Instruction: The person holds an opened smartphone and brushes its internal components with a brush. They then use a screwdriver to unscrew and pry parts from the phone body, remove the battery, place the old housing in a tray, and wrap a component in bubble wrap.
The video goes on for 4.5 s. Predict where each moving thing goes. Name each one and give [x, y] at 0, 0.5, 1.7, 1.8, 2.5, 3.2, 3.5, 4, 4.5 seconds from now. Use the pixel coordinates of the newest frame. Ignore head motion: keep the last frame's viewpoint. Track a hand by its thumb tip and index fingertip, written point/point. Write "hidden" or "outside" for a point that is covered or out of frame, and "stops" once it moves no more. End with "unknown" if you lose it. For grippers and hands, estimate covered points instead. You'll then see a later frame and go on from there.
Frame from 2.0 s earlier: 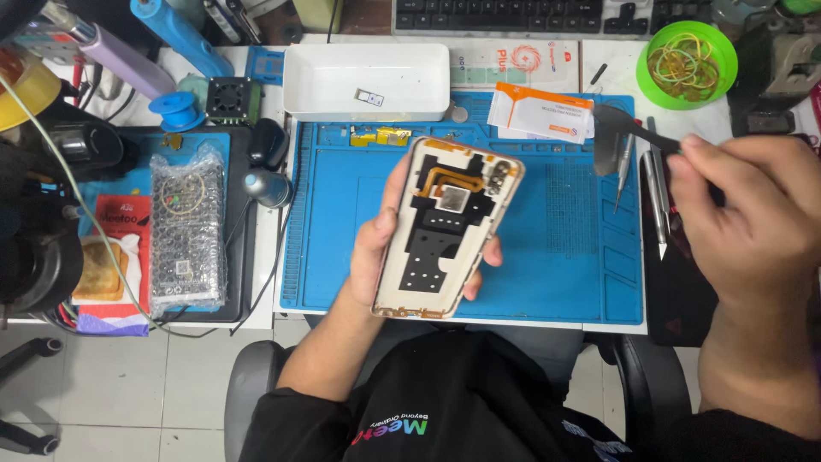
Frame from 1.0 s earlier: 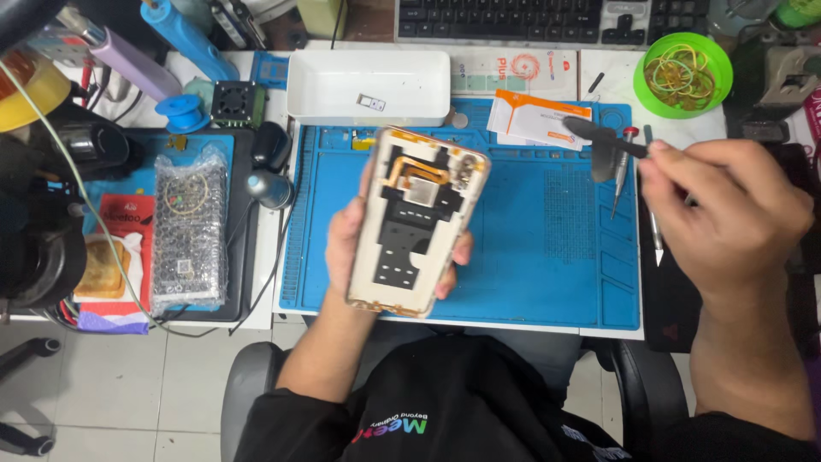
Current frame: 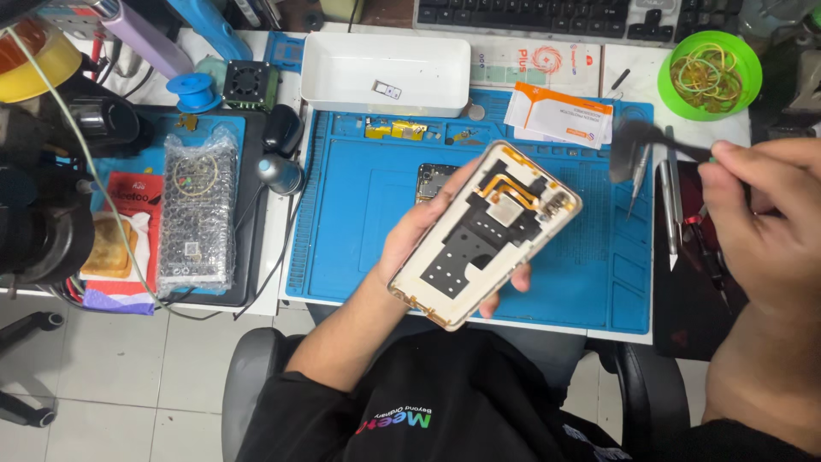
gold phone back cover: [485, 236] [508, 277] [347, 196] stops
opened smartphone body: [434, 182] [434, 182] [442, 220] [441, 218] [450, 171] [482, 174] [484, 176] [478, 165] [474, 155]
black and green toothbrush: [693, 151] hidden [489, 217] [480, 221] [568, 252] [503, 260] [533, 251] [549, 248] [567, 245]
left hand: [440, 195]/[496, 154] [491, 246]/[532, 217] [440, 233]/[414, 186] [435, 232]/[406, 184] [445, 169]/[462, 113] [477, 165]/[495, 123] [483, 170]/[493, 121] [480, 166]/[483, 109] [488, 181]/[497, 110]
right hand: [702, 174]/[714, 155] [685, 119]/[658, 116] [452, 277]/[485, 220] [447, 279]/[477, 222] [569, 264]/[579, 245] [526, 271]/[523, 265] [548, 258]/[557, 284] [556, 251]/[569, 282] [580, 249]/[584, 262]

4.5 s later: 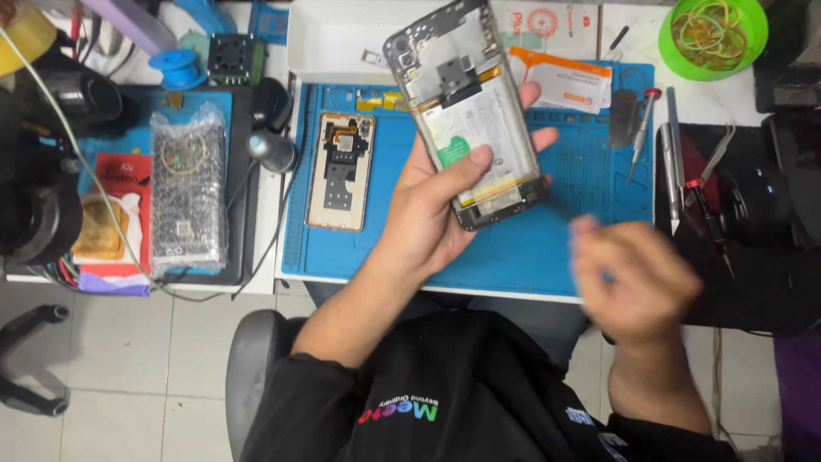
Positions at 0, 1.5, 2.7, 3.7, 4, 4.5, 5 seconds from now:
opened smartphone body: [466, 115] [516, 201] [508, 195] [454, 209] [458, 228] [461, 232] [477, 218]
black and green toothbrush: [567, 216] [637, 234] [614, 166] [568, 246] [577, 222] [603, 194] [638, 125]
left hand: [483, 150]/[491, 77] [502, 232]/[500, 150] [481, 230]/[514, 186] [437, 229]/[468, 152] [436, 248]/[477, 174] [437, 251]/[486, 182] [456, 251]/[482, 155]
right hand: [580, 219]/[585, 232] [647, 235]/[629, 226] [625, 188]/[626, 181] [582, 239]/[569, 238] [594, 214]/[583, 223] [609, 201]/[609, 193] [650, 147]/[649, 130]

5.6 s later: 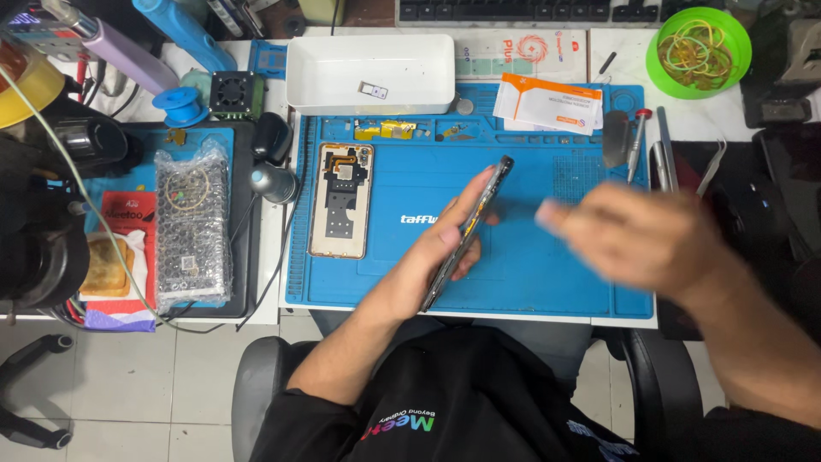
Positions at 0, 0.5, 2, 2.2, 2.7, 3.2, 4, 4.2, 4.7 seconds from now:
opened smartphone body: [467, 232] [476, 227] [503, 151] [501, 154] [501, 161] [508, 169] [501, 172] stops
black and green toothbrush: [539, 213] [527, 272] hidden hidden hidden hidden hidden hidden hidden
left hand: [453, 229]/[486, 174] [465, 212]/[492, 164] [503, 178]/[470, 96] [503, 185]/[469, 105] [497, 181]/[474, 108] [502, 191]/[480, 111] [496, 188]/[477, 116] [492, 187]/[474, 116] [495, 188]/[468, 112]
right hand: [574, 215]/[551, 221] [558, 260]/[523, 257] [539, 175]/[536, 168] [537, 181]/[537, 177] [534, 182]/[533, 178] [543, 175]/[545, 172] [531, 191]/[536, 189] [525, 202]/[533, 201] [523, 204]/[531, 200]

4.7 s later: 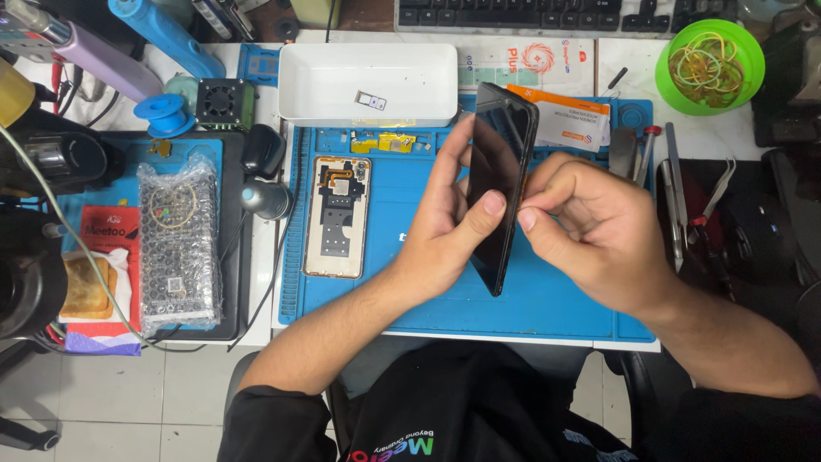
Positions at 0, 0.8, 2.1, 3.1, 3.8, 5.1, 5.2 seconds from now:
opened smartphone body: [502, 186] [497, 140] [479, 218] [487, 249] [510, 267] stops
black and green toothbrush: hidden hidden [705, 162] [709, 231] stops
red-capped precision screwdriver: [648, 154] [648, 154] [648, 154] [582, 145] [529, 190] [501, 225] [502, 218]
left hand: [496, 203]/[469, 122] [416, 135]/[421, 110] [446, 193]/[463, 170] [445, 199]/[453, 181] [452, 300]/[471, 228] stops
right hand: [526, 221]/[534, 218] [509, 202]/[499, 141] [704, 151]/[710, 134] [589, 142]/[626, 89] [511, 208]/[560, 147] [487, 233]/[508, 197] [496, 229]/[511, 202]

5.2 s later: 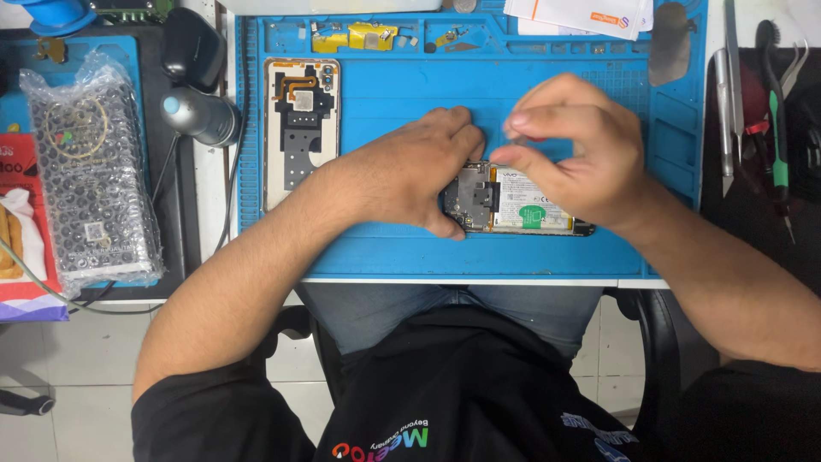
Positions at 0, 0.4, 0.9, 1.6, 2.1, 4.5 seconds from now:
red-capped precision screwdriver: [511, 133] [509, 133] [500, 129] [521, 121] [570, 78] [646, 56]
flat metal pry tool: [732, 64] [732, 64] [732, 64] [732, 64] hidden [618, 68]
left hand: [452, 239]/[469, 159] [473, 168]/[487, 153] [474, 164]/[480, 150] [481, 166]/[486, 156] [467, 167]/[466, 159] [416, 25]/[422, 5]
right hand: [499, 155]/[521, 114] [517, 142]/[512, 106] [503, 153]/[501, 99] [516, 128]/[537, 69] [567, 87]/[601, 5] [613, 91]/[602, 59]

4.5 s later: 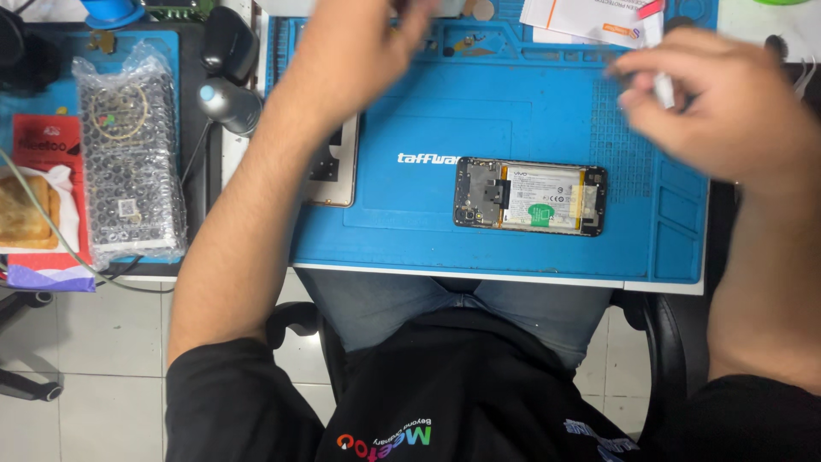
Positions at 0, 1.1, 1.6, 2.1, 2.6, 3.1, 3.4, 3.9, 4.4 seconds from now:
gold phone back cover: [333, 164] [357, 150] [339, 74] outside outside [317, 94] [320, 106] [332, 132] [335, 127]
red-capped precision screwdriver: [659, 71] [609, 77] [596, 70] [592, 61] outside [553, 123] [561, 125] [529, 136] [508, 127]
white plastic tray: outside outside outside outside outside [395, 46] [399, 59] [406, 85] [405, 80]
flat metal pry tool: [631, 80] [584, 99] [577, 97] [569, 99] [656, 138] stops
left hand: [437, 35]/[444, 16] [323, 116]/[319, 83] unknown
right hand: [626, 104]/[615, 73] [601, 119]/[590, 94] [590, 114]/[578, 93] [556, 114]/[561, 77] outside [518, 148]/[542, 152] [518, 158]/[547, 152] [527, 194]/[513, 157] [496, 183]/[502, 168]

